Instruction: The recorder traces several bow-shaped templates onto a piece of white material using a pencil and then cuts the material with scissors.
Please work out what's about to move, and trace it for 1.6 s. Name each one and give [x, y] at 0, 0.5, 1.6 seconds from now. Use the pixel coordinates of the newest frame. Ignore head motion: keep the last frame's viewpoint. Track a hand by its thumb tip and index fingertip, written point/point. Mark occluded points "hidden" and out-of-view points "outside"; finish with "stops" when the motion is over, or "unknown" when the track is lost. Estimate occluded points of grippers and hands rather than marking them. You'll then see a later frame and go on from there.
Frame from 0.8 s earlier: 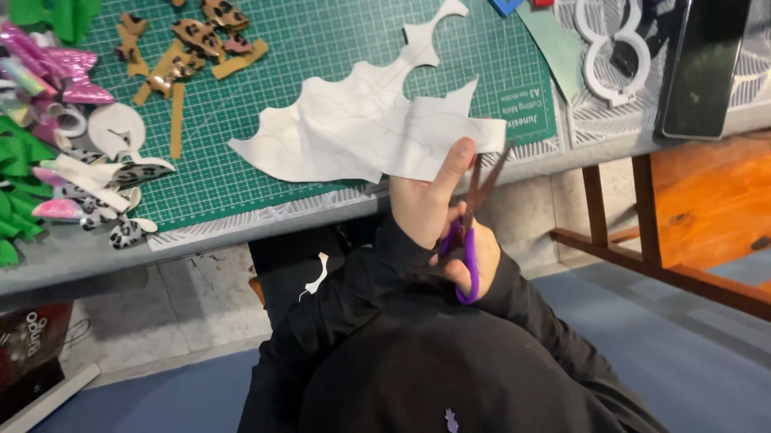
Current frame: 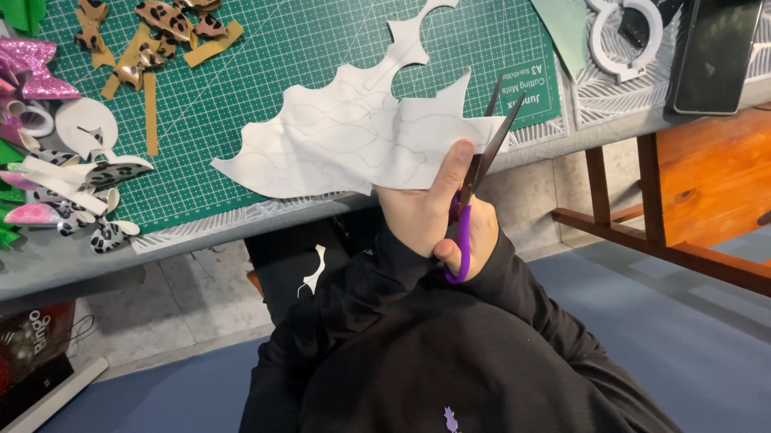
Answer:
white material with traced bow outlines: [358, 133] [357, 134] [336, 123]
purple-handled scissors: [467, 196] [468, 196] [490, 231]
left hand: [465, 149]/[457, 135] [465, 148]/[456, 141] [452, 174]/[450, 163]
right hand: [441, 250]/[431, 184] [441, 244]/[431, 187] [493, 292]/[493, 263]

